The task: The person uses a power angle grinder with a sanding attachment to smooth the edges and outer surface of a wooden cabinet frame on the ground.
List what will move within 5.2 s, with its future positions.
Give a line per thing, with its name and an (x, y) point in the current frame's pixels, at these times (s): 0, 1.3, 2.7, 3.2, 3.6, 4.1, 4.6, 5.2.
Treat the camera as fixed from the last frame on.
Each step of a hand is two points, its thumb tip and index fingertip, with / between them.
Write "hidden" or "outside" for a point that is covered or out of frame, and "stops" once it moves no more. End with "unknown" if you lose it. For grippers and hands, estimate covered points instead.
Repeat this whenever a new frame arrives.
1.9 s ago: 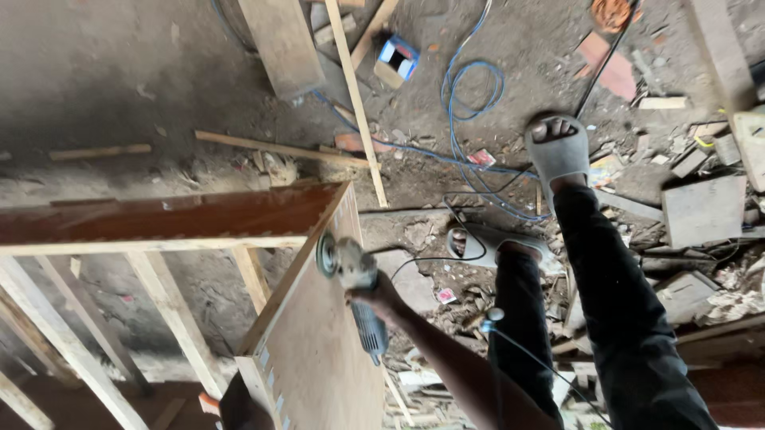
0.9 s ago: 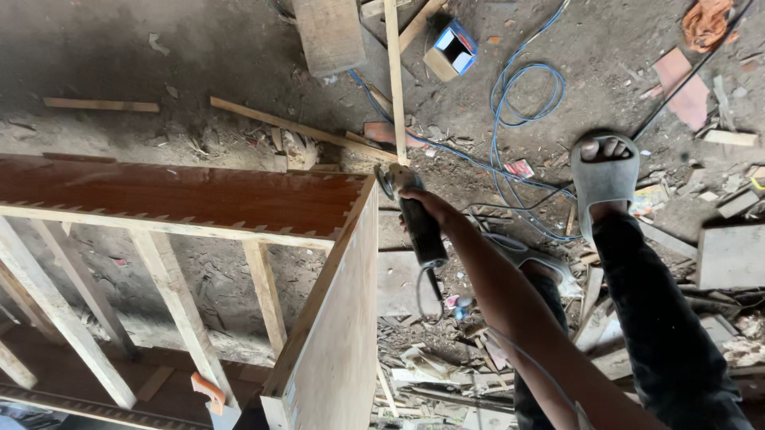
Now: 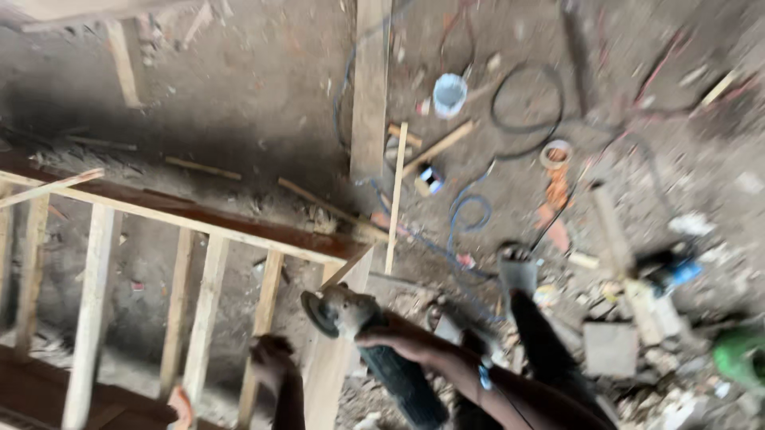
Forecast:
green angle grinder with sanding disc: (377, 346) (398, 348) outside outside outside outside outside outside
left hand: (252, 337)/(272, 339) (417, 379)/(396, 366) outside outside outside outside outside outside
right hand: (365, 337)/(362, 330) (391, 355)/(386, 345) outside outside outside outside outside outside

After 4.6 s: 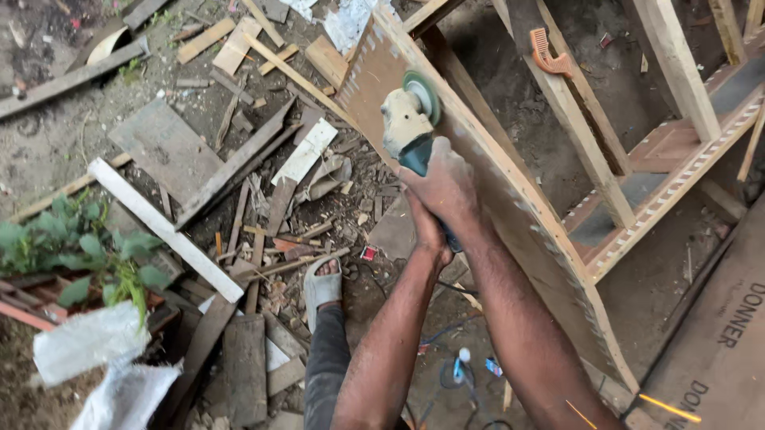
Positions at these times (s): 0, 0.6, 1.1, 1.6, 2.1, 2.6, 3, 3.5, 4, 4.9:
green angle grinder with sanding disc: (420, 155) (453, 208) (426, 132) (432, 125) (415, 122) (456, 171) (525, 261) (581, 352) outside (557, 382)
left hand: (402, 187)/(446, 172) (432, 239)/(485, 213) (408, 163)/(451, 138) (412, 160)/(460, 146) (402, 154)/(446, 137) (436, 201)/(476, 186) (504, 283)/(542, 266) (561, 371)/(597, 352) outside (539, 402)/(523, 366)
right hand: (401, 170)/(437, 154) (429, 231)/(468, 205) (399, 151)/(434, 123) (404, 149)/(441, 126) (387, 143)/(424, 119) (428, 194)/(463, 172) (500, 284)/(532, 265) (560, 377)/(586, 357) outside/(537, 429) (549, 386)/(556, 374)

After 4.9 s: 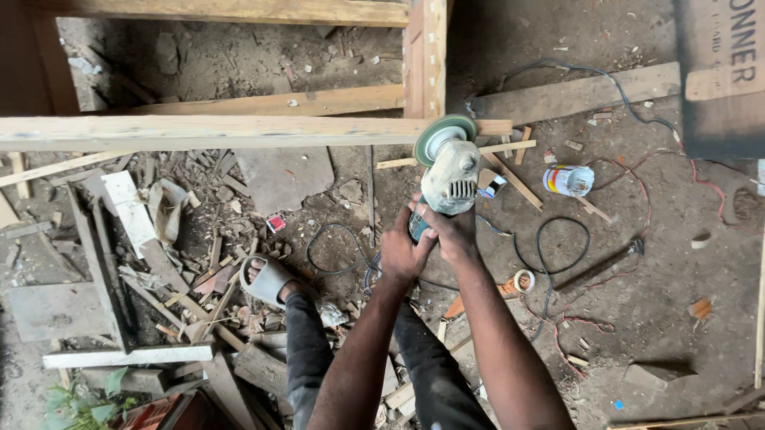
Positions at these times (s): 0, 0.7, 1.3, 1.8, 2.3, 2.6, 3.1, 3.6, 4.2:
green angle grinder with sanding disc: (442, 191) (286, 205) (39, 214) outside outside outside (140, 226) (449, 189) (394, 258)
left hand: (438, 230)/(411, 204) (278, 244)/(279, 208) (42, 258)/(116, 226) outside/(12, 230) outside outside/(18, 230) (134, 271)/(200, 250) (446, 230)/(417, 213) (380, 300)/(382, 276)
right hand: (422, 210)/(428, 187) (259, 226)/(264, 207) outside/(2, 219) outside outside outside (88, 260)/(116, 243) (431, 209)/(435, 187) (388, 272)/(385, 250)

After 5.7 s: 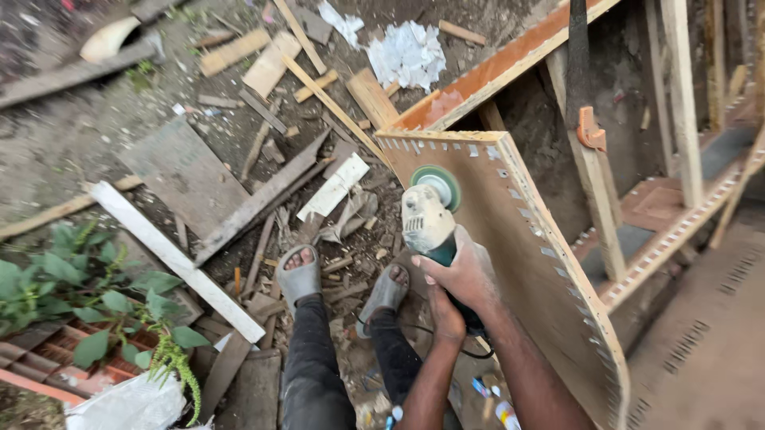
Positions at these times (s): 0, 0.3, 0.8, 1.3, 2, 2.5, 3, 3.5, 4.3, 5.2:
green angle grinder with sanding disc: (439, 245) (417, 214) (448, 197) (471, 205) (441, 206) (433, 194) (446, 207) (432, 200) (436, 205) (416, 191)
left hand: (428, 277)/(438, 257) (413, 242)/(426, 222) (444, 225)/(470, 215) (451, 237)/(487, 220) (446, 231)/(465, 223) (424, 215)/(453, 210) (431, 233)/(465, 219) (421, 222)/(450, 208) (424, 230)/(454, 216) (411, 212)/(434, 202)
right hand: (416, 262)/(445, 237) (408, 239)/(428, 211) (425, 216)/(458, 197) (444, 217)/(480, 207) (421, 216)/(453, 207) (411, 203)/(442, 194) (428, 215)/(459, 206) (414, 207)/(440, 193) (417, 214)/(445, 196) (397, 201)/(424, 189)

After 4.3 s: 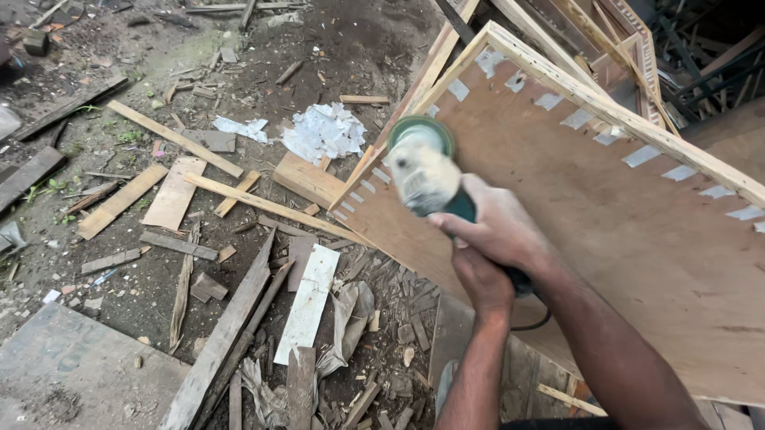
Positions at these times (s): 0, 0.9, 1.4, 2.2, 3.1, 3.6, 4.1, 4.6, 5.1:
green angle grinder with sanding disc: (447, 198) (407, 215) (382, 229) (425, 204) (438, 201) (405, 213) (369, 256) (358, 271) (355, 254)
left hand: (454, 237)/(475, 210) (418, 243)/(437, 224) (391, 258)/(414, 239) (434, 241)/(455, 219) (438, 237)/(459, 213) (407, 241)/(431, 219) (366, 279)/(389, 257) (356, 298)/(381, 271) (351, 281)/(372, 258)
right hand: (432, 219)/(451, 183) (392, 234)/(416, 208) (369, 246)/(394, 227) (409, 227)/(433, 196) (421, 219)/(446, 194) (390, 229)/(412, 205) (351, 272)/(375, 250) (354, 292)/(362, 264) (344, 275)/(364, 250)

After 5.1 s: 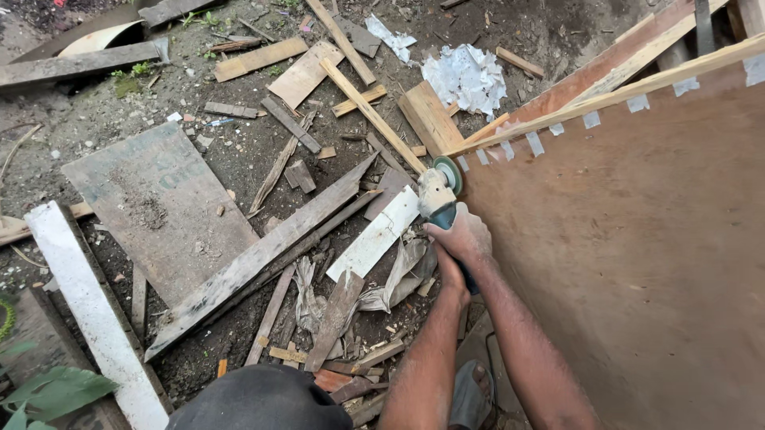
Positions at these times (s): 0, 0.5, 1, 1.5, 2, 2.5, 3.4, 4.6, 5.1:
green angle grinder with sanding disc: (445, 215) (441, 206) (441, 207) (452, 233) (450, 217) (443, 209) (449, 219) (456, 215) (481, 213)
left hand: (428, 239)/(455, 228) (430, 228)/(453, 221) (430, 231)/(454, 231) (443, 257)/(462, 253) (441, 241)/(465, 236) (433, 231)/(455, 232) (442, 236)/(454, 241) (465, 237)/(449, 234) (490, 242)/(478, 243)
right hand: (426, 230)/(456, 216) (425, 224)/(454, 210) (426, 226)/(454, 213) (437, 250)/(465, 238) (436, 236)/(464, 222) (429, 226)/(456, 213) (431, 234)/(460, 222) (438, 229)/(467, 218) (460, 227)/(489, 213)

